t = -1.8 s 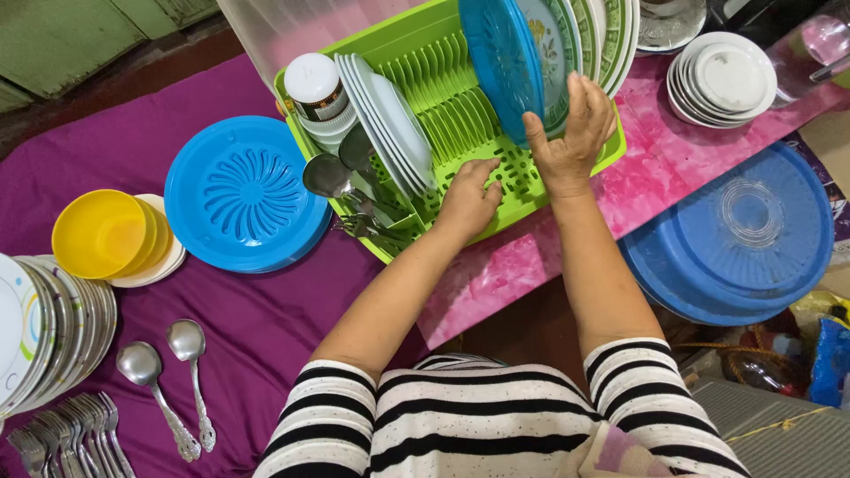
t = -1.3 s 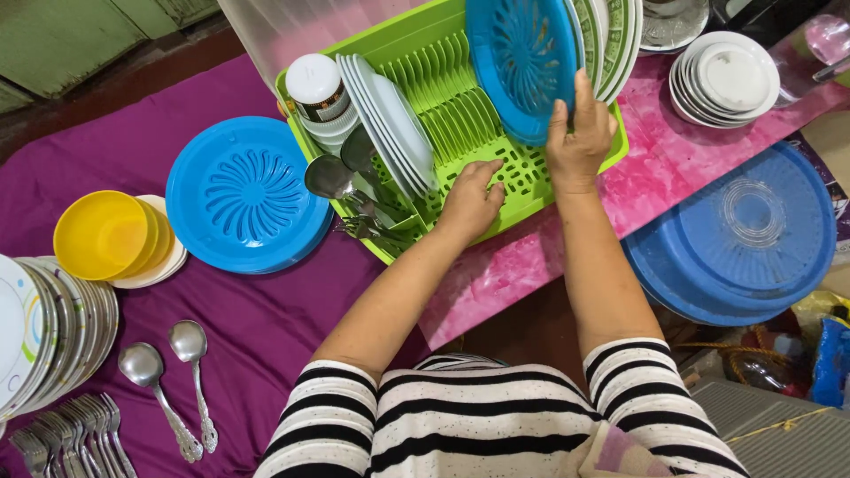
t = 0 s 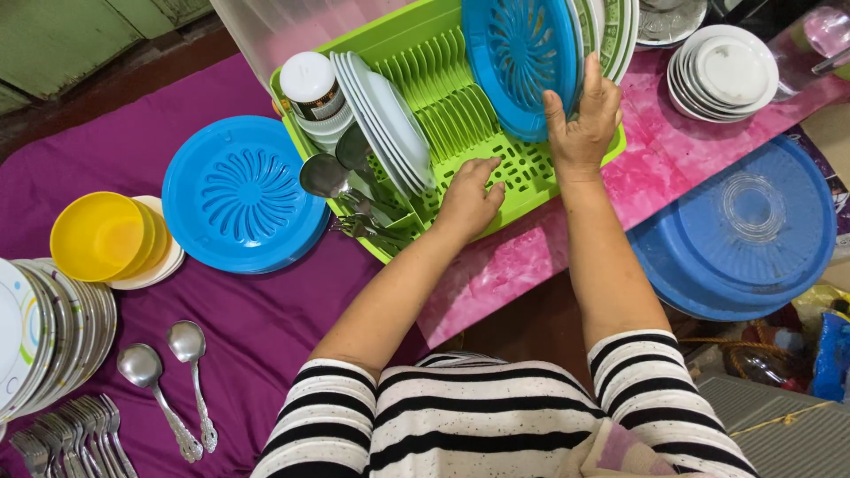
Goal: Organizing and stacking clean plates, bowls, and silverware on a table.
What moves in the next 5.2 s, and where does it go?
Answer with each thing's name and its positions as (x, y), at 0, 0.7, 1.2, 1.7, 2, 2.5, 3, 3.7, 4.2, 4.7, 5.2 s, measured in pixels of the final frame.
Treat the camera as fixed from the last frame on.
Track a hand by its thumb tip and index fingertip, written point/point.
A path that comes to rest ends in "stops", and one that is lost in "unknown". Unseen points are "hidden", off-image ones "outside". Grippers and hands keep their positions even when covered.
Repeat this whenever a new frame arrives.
blue slotted plastic plates: (521, 58) (477, 82) stops
white plate with colorful swirls: (7, 332) (7, 332) (7, 332) (7, 332) (7, 332) (7, 332) (7, 332) (7, 332) outside (28, 328) (82, 311)
left hand: (502, 184)/(498, 157) (503, 179)/(505, 162) (502, 203)/(510, 191) (424, 255)/(430, 243) (379, 258)/(382, 246) (307, 262)/(307, 259) (241, 277)/(234, 267) (64, 330)/(26, 326) (68, 325)/(29, 323) (66, 346)/(38, 340) (118, 344)/(97, 330)
right hand: (545, 92)/(594, 58) (546, 134)/(574, 102) (509, 193)/(505, 171) (437, 229)/(437, 203) (412, 235)/(411, 215) (318, 298)/(306, 277) (263, 292)/(244, 277) (156, 324)/(134, 315) (131, 327)/(113, 316) (73, 323)/(96, 294) (95, 307)/(101, 283)

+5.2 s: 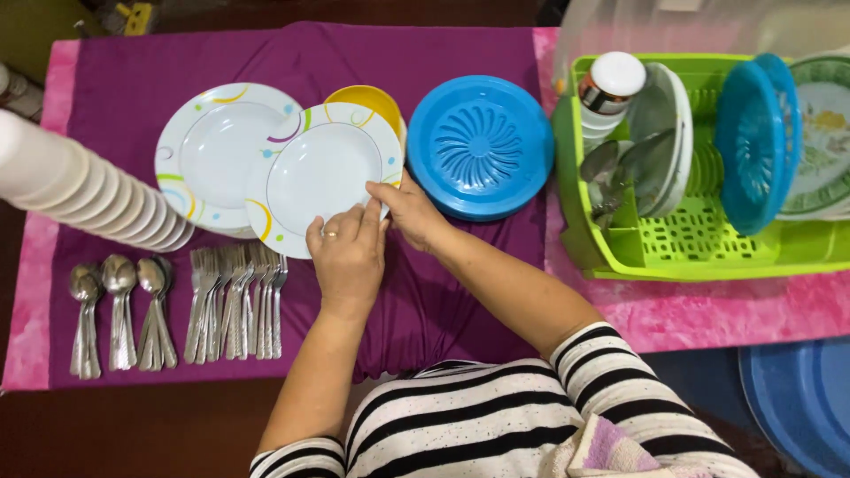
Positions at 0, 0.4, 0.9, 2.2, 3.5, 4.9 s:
white plate with colorful swirls: (324, 178) (389, 159) (514, 139) outside (774, 163) (706, 148)
left hand: (386, 220)/(375, 200) (449, 239)/(436, 207) (481, 212)/(449, 167) (819, 155)/(816, 85) (746, 145)/(751, 110) (710, 130)/(728, 109)
right hand: (367, 180)/(370, 163) (434, 184)/(432, 167) (567, 202)/(574, 180) (816, 238)/outside (764, 217)/(801, 198) (687, 186)/(718, 161)

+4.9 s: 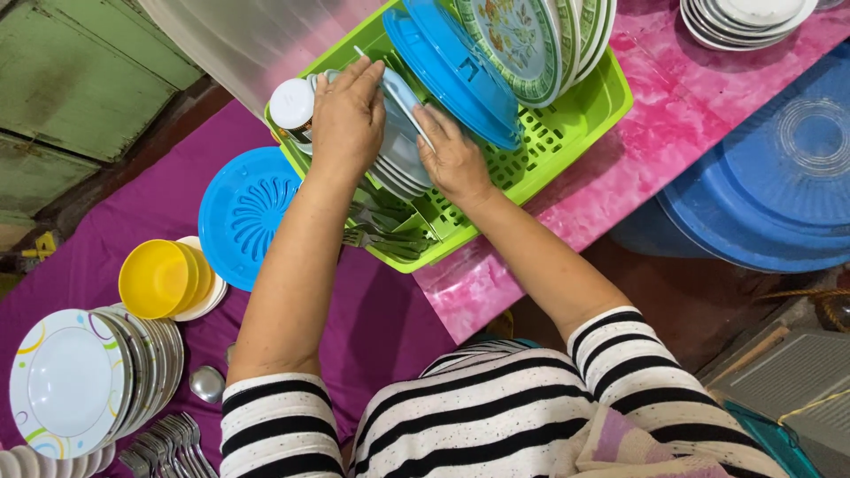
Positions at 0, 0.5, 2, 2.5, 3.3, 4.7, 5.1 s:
white plate with colorful swirls: (401, 101) (386, 110) (378, 119) (374, 118) (370, 128) (349, 133) (349, 133)
left hand: (379, 92)/(382, 62) (365, 92)/(366, 68) (373, 145)/(366, 115) (350, 198)/(335, 166) (350, 248)/(329, 214) (157, 345)/(137, 339) (146, 352)/(118, 354)
right hand: (417, 140)/(416, 106) (402, 146)/(400, 112) (409, 169)/(415, 124) (393, 185)/(397, 144) (389, 182)/(391, 142) (388, 189)/(384, 172) (361, 224)/(352, 213)

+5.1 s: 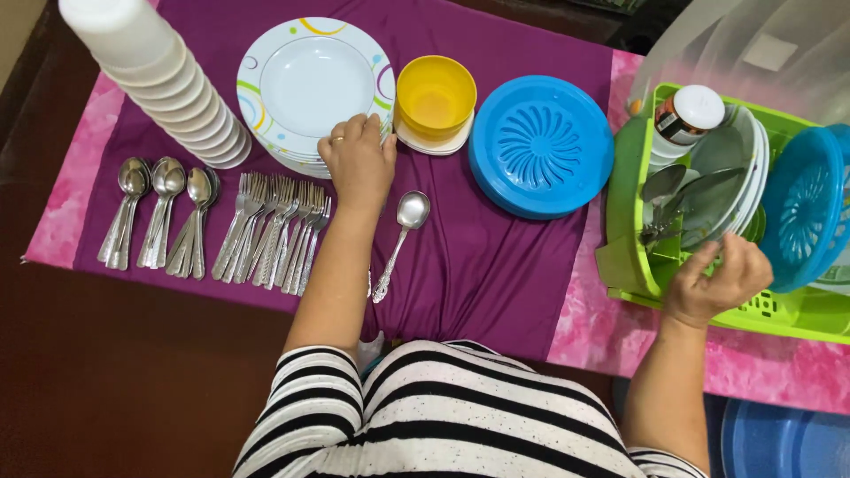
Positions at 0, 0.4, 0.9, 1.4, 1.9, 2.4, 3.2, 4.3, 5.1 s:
white plate with colorful swirls: (316, 86) (316, 88) (316, 86) (316, 89) (321, 91) (334, 96) (442, 119) (630, 179) outside
left hand: (392, 141)/(377, 120) (380, 138)/(359, 118) (379, 141)/(360, 120) (377, 141)/(364, 122) (380, 139)/(370, 123) (390, 147)/(378, 131) (388, 138)/(350, 99) (548, 159)/(532, 109) outside
right hand: (719, 245)/(727, 232) (560, 202)/(562, 191) (427, 157)/(417, 142) (392, 142)/(380, 115) (392, 114)/(403, 103) (396, 113)/(403, 104) (514, 155)/(520, 130) (667, 236)/(695, 220) outside

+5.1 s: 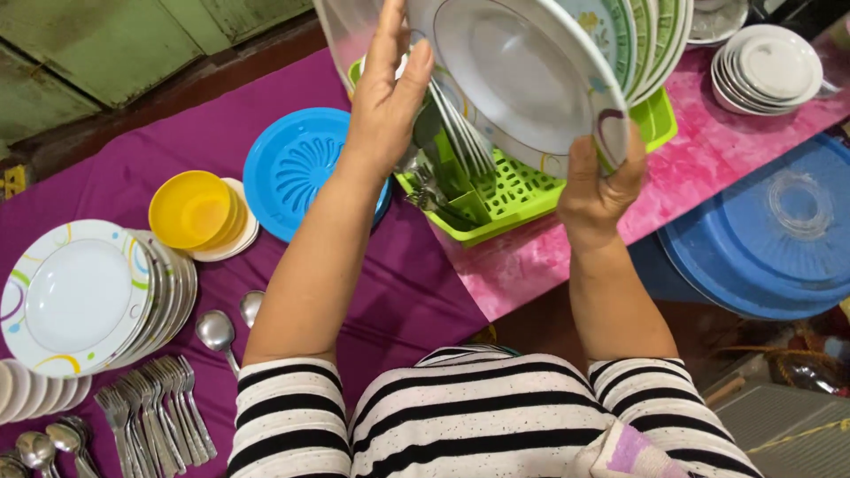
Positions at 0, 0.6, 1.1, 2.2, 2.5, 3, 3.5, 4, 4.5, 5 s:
white plate with colorful swirls: (515, 73) (517, 85) (500, 80) (482, 96) (477, 96) (470, 99) (467, 98) (469, 99) (467, 99) (461, 97)
left hand: (425, 53)/outside (502, 55)/(472, 8) (497, 62)/(472, 28) (472, 71)/(473, 50) (473, 71)/(468, 50) (463, 76)/(451, 55) (457, 78)/(450, 58) (461, 76)/(452, 57) (451, 106)/(447, 83) (417, 197)/(414, 176)
right hand: (584, 143)/(620, 123) (545, 134)/(561, 111) (521, 128)/(532, 100) (498, 132)/(498, 103) (486, 129)/(492, 93) (483, 137)/(481, 103) (481, 142)/(477, 106) (483, 144)/(477, 107) (496, 145)/(488, 108) (465, 196)/(467, 165)

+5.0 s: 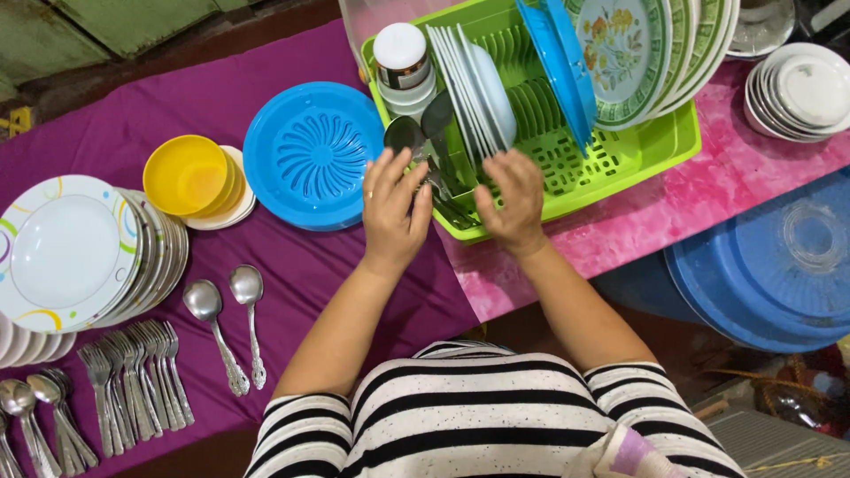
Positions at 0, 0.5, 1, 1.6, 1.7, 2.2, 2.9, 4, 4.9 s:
white plate with colorful swirls: (64, 252) (64, 252) (64, 252) (64, 252) (64, 252) (63, 247) (63, 259) (203, 226) (332, 221)
left hand: (428, 186)/(427, 163) (383, 228)/(381, 212) (304, 239)/(298, 226) (168, 258)/(134, 249) (154, 257)/(121, 248) (149, 253)/(123, 247) (136, 259)/(120, 251) (166, 264)/(105, 254) (256, 205)/(210, 175)
right hand: (478, 190)/(484, 158) (395, 252)/(384, 242) (348, 266)/(331, 242) (296, 278)/(276, 258) (281, 280)/(262, 259) (227, 270)/(208, 253) (180, 252)/(183, 240) (274, 221)/(265, 206) (412, 255)/(412, 245)

